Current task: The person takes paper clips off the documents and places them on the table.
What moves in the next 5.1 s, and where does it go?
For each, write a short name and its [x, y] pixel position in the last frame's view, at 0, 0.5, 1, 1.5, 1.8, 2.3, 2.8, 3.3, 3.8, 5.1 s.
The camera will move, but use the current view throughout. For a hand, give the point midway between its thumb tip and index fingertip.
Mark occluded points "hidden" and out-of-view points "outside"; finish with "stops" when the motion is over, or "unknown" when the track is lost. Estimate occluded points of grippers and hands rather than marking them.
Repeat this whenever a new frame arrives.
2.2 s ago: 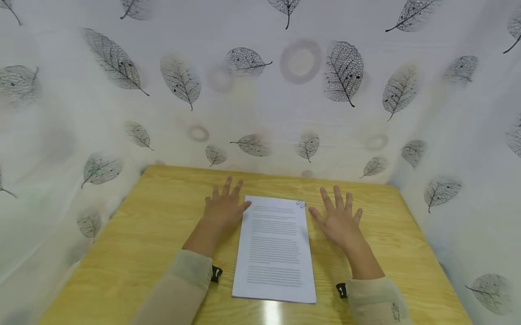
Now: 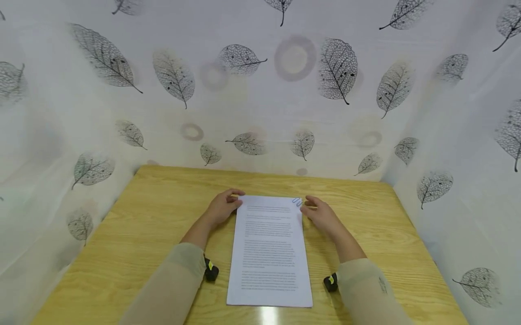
blue paper clip: [298, 204] [299, 202] [300, 202] [300, 203] [301, 203] [301, 203] [305, 201] [316, 204] [332, 209] [332, 213]
right hand: [304, 202] [299, 202] [300, 203] [300, 203] [301, 203] [302, 204] [305, 201] [315, 203] [331, 209] [332, 214]

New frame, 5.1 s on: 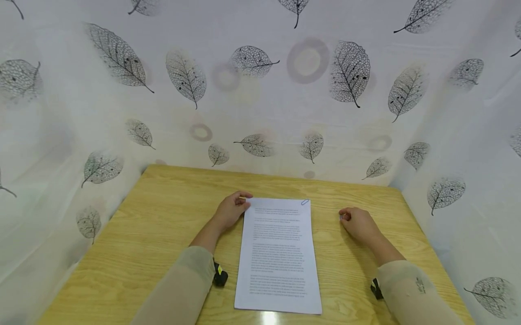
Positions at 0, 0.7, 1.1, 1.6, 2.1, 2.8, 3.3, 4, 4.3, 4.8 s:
right hand: [340, 218] [351, 202] [343, 195] [313, 198] [302, 202] stops

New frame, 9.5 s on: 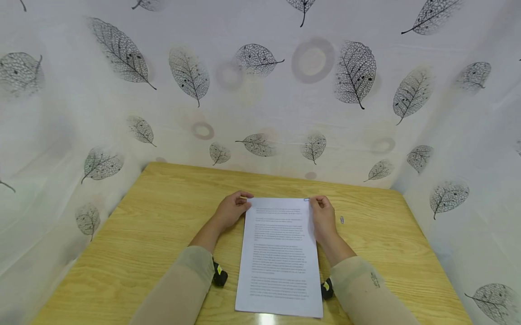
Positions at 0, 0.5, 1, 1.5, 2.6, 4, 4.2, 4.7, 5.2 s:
dark paper clip: [306, 200] [306, 200] [306, 201] [313, 199] [322, 201] [349, 218] stops
right hand: [310, 199] [309, 199] [308, 198] [314, 196] [324, 198] [351, 215] [351, 217] stops

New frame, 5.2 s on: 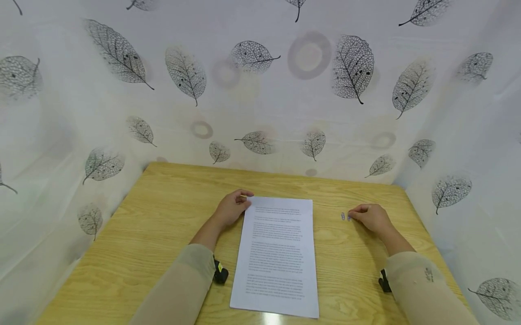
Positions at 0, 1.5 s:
right hand: [350, 215] [343, 205]

